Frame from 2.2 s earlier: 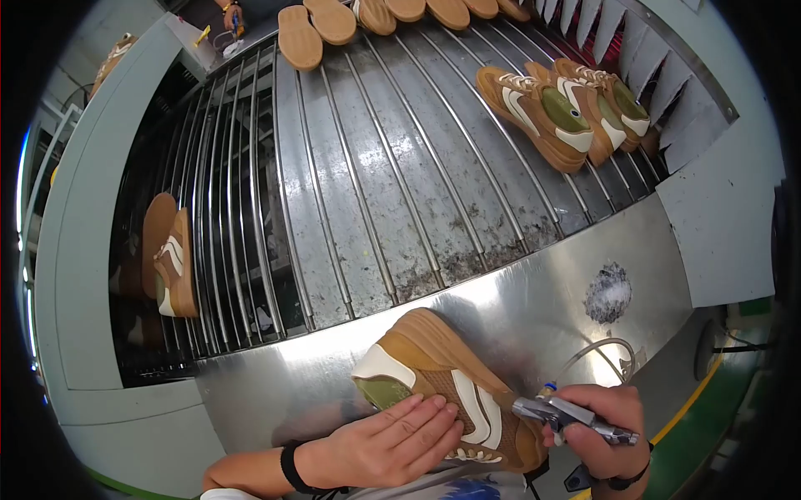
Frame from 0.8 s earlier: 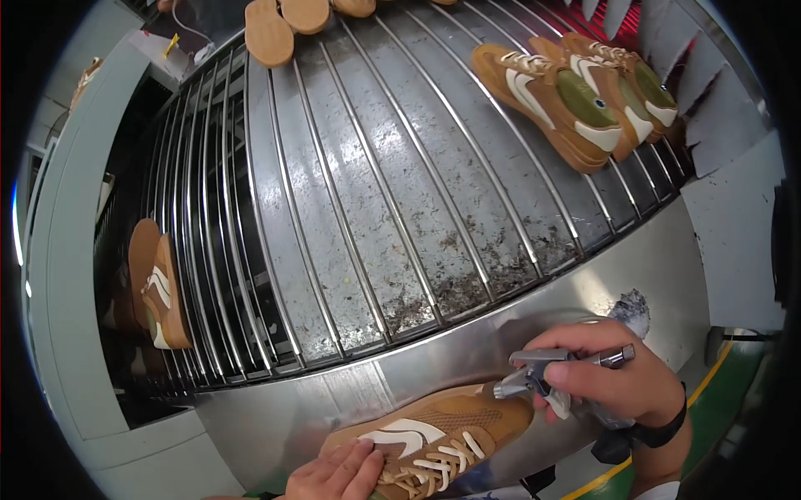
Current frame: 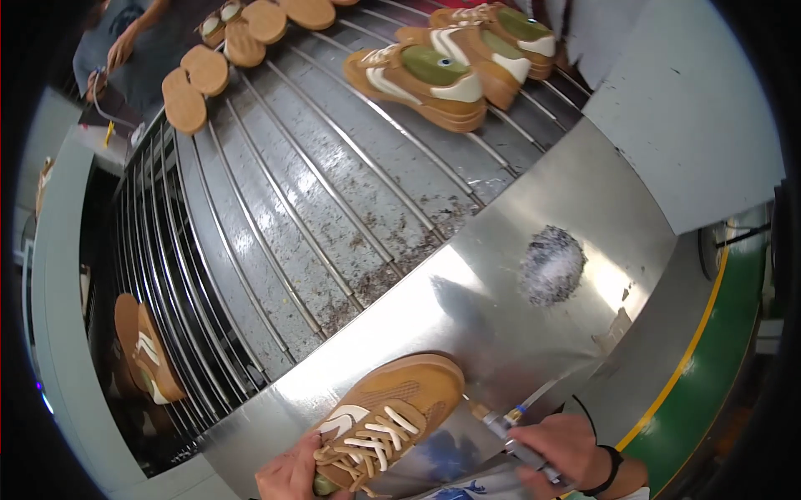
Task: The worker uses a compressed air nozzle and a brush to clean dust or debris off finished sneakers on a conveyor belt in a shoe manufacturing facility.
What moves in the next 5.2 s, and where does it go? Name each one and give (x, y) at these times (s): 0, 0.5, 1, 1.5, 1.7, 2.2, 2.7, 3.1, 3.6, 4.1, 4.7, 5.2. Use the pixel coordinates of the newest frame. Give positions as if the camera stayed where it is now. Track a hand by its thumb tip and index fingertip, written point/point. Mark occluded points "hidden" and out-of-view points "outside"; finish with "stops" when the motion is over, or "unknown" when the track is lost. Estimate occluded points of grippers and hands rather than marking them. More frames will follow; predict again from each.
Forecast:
metal air nozzle with brush tip: (516, 441) (582, 371) (575, 338) (585, 340) (580, 332) (571, 332) (476, 420) (429, 448) (413, 455) (432, 486) (539, 444) (508, 405)
tan sneaker with white stripes: (386, 421) (328, 279) (440, 2) (405, 5) stops
tan sneaker with white stripes: (153, 356) (153, 356) (153, 356) (156, 360) (161, 349) (183, 335) (357, 421) (354, 419) (346, 417) (344, 420) (334, 419) (367, 442)
left hand: (351, 477)/(320, 436) (322, 350)/(311, 316) (192, 324)/(162, 307) (164, 366)/(145, 371) (168, 358)/(157, 357) (174, 340)/(182, 331) (356, 447)/(343, 411) (371, 458)/(343, 402) (374, 460)/(348, 405) (371, 461)/(343, 406) (360, 473)/(328, 418) (373, 469)/(381, 457)
right hand: (519, 467)/(518, 431) (592, 386)/(573, 347) (614, 338)/(595, 306) (610, 327)/(599, 299) (613, 317)/(602, 290) (597, 324)/(585, 294) (482, 434)/(467, 392) (433, 475)/(422, 419) (412, 477)/(405, 433) outside/(427, 460) (568, 467)/(560, 412) (538, 410)/(511, 376)

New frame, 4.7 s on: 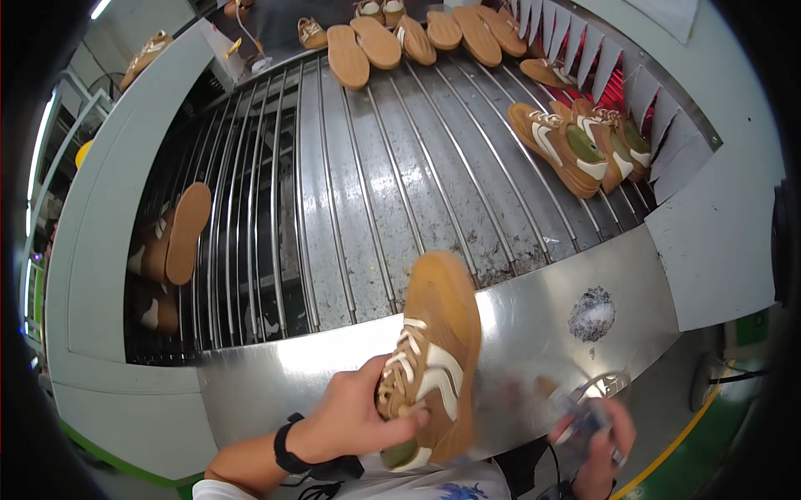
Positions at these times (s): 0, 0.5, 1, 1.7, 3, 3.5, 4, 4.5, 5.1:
metal air nozzle with brush tip: (578, 416) (565, 380) (533, 395) (568, 462) (531, 309) (559, 390) (575, 409) (578, 384) (590, 389)
tan sneaker with white stripes: (432, 360) (445, 390) (445, 391) (452, 390) (429, 371) (448, 369) (436, 360) (549, 150) (549, 150)
left hand: (425, 420)/(401, 367) (423, 426)/(438, 414) (421, 434)/(440, 418) (430, 429)/(446, 414) (369, 439)/(389, 402) (363, 429)/(379, 375) (383, 412)/(380, 381) (499, 227)/(491, 202) (200, 272)/(177, 237)
right hand: (600, 433)/(595, 397) (590, 380)/(568, 364) (536, 402)/(520, 378) (571, 481)/(565, 448) (531, 311)/(513, 311) (566, 409)/(556, 387) (581, 428)/(571, 401) (603, 394)/(592, 368) (620, 387)/(614, 361)

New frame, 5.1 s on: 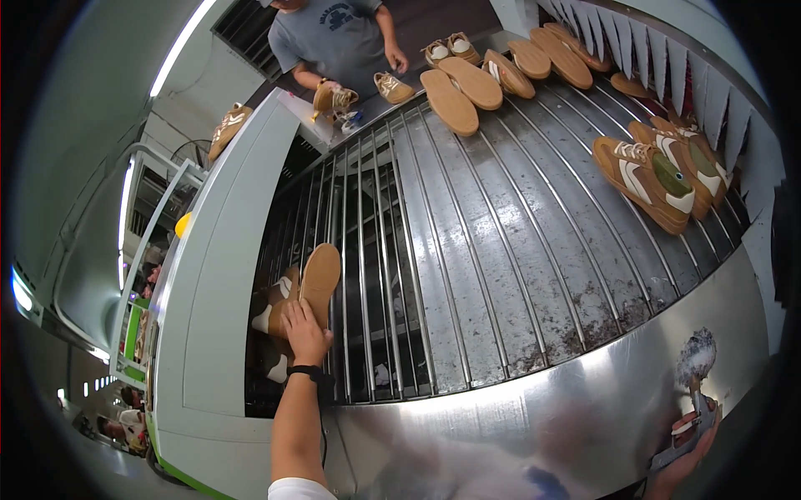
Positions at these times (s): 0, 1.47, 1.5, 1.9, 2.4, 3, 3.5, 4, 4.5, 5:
metal air nozzle with brush tip: (688, 431) (687, 432) (681, 434) (632, 445) (631, 449) outside (701, 414) (612, 451) (608, 449) (686, 411)
tan sneaker with white stripes: (318, 287) (544, 439) (548, 439) (548, 436) (552, 435) (555, 435) (545, 422) (552, 419) (552, 418) (561, 474)
left hand: (326, 331)/(300, 301) (515, 484)/(525, 457) (517, 485)/(527, 464) (522, 488)/(530, 454) (527, 494)/(532, 448) (526, 495)/(530, 447) (502, 449)/(522, 424) (514, 467)/(528, 418) (524, 471)/(533, 420) (501, 490)/(515, 439)
right hand: (713, 428)/(714, 399) (698, 426)/(696, 406) (688, 429)/(684, 409) (625, 454)/(626, 425) (632, 456)/(627, 433) outside/(623, 489) (713, 412)/(712, 389) (582, 478)/(617, 423) (572, 487)/(610, 422) (683, 421)/(692, 390)

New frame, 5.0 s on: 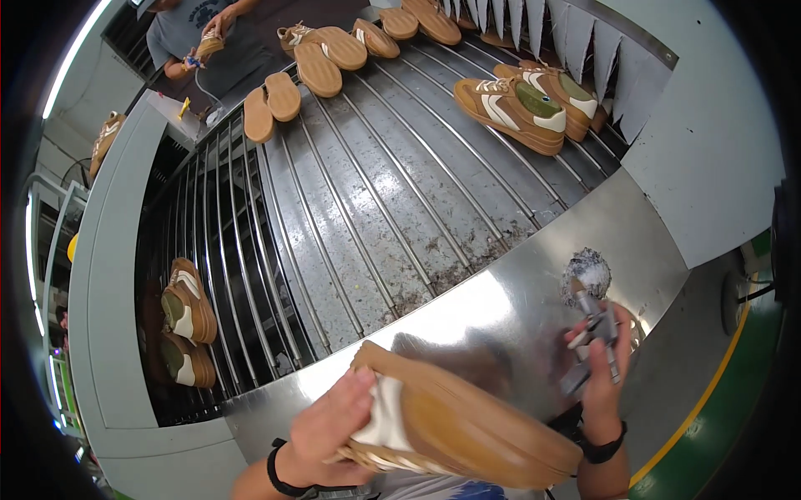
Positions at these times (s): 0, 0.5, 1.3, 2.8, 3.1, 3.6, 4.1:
metal air nozzle with brush tip: (595, 331) (523, 387) (500, 397) (562, 316) (522, 309) (556, 339) (555, 433)
tan sneaker with white stripes: (451, 422) (441, 403) (431, 401) (444, 400) (436, 388) (441, 391) (444, 401)
left hand: (395, 449)/(379, 391) (417, 446)/(434, 429) (422, 453)/(432, 430) (375, 465)/(375, 414) (378, 463)/(380, 413) (381, 465)/(382, 418) (373, 457)/(374, 415)
right hand: (592, 343)/(595, 309) (540, 390)/(510, 372) (494, 408)/(485, 386) (573, 300)/(545, 311) (517, 303)/(503, 320) (554, 343)/(541, 344) (560, 460)/(554, 424)

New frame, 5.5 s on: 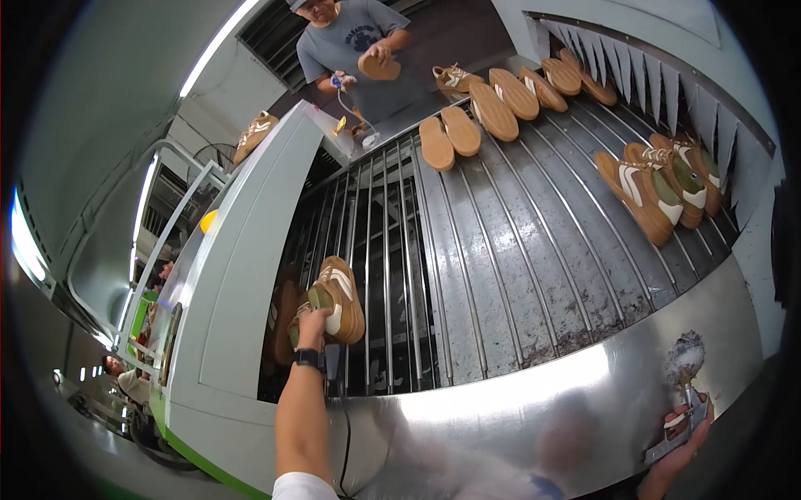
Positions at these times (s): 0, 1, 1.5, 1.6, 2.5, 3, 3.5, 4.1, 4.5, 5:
metal air nozzle with brush tip: (682, 419) (641, 428) (580, 391) (577, 388) (562, 385) (586, 418) (604, 459) (696, 409) (623, 416) (604, 411)
tan sneaker with white stripes: (337, 300) (495, 415) (513, 406) (513, 405) (509, 403) (514, 408) (516, 410) (547, 435) (538, 420) (535, 416)
left hand: (329, 308)/(327, 304) (469, 457)/(482, 428) (491, 463)/(510, 443) (490, 464)/(510, 442) (487, 465)/(509, 439) (487, 468)/(503, 438) (486, 470)/(502, 438) (482, 465)/(490, 435) (505, 458)/(517, 449) (518, 455)/(523, 443)
right hand: (709, 419)/(706, 393) (674, 426)/(663, 403) (579, 398)/(574, 375) (576, 396)/(571, 374) (560, 385)/(561, 372) (581, 420)/(584, 408) (606, 479)/(608, 452) (714, 399)/(710, 383) (639, 420)/(624, 402) (606, 413)/(596, 407)

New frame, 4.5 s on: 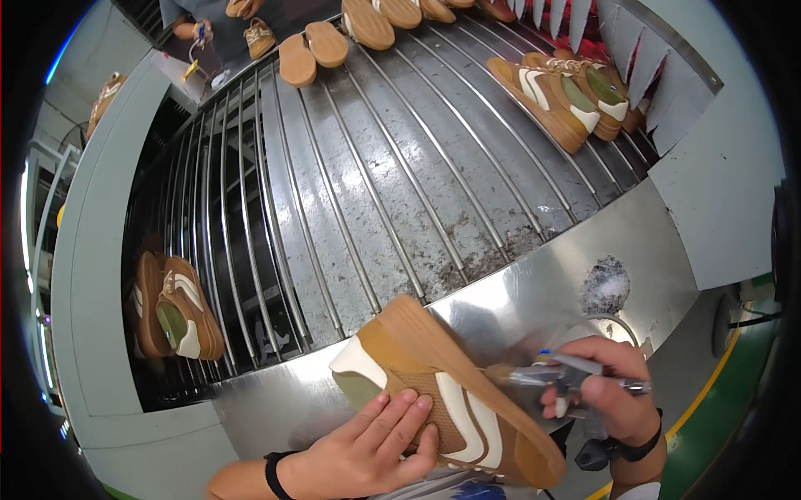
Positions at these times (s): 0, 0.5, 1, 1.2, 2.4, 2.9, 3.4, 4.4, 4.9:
metal air nozzle with brush tip: (566, 377) (542, 384) (547, 414) (570, 424) (659, 326) (598, 311) (587, 308) (593, 425) (617, 360)
tan sneaker with white stripes: (444, 394) (439, 387) (431, 385) (442, 382) (459, 407) (458, 410) (459, 410) (448, 396) (557, 120)
left hand: (418, 443)/(429, 433) (434, 440)/(435, 427) (431, 436)/(431, 425) (442, 439)/(442, 425) (381, 477)/(374, 424) (380, 478)/(381, 417) (377, 475)/(379, 418) (378, 474)/(380, 406) (501, 117)/(495, 108)
right hand: (593, 385)/(561, 357) (552, 396)/(526, 373) (546, 433)/(534, 404) (572, 448)/(560, 412) (666, 329)/(653, 313) (599, 311)/(580, 313) (580, 300)/(564, 323) (606, 442)/(591, 413) (634, 377)/(619, 342)

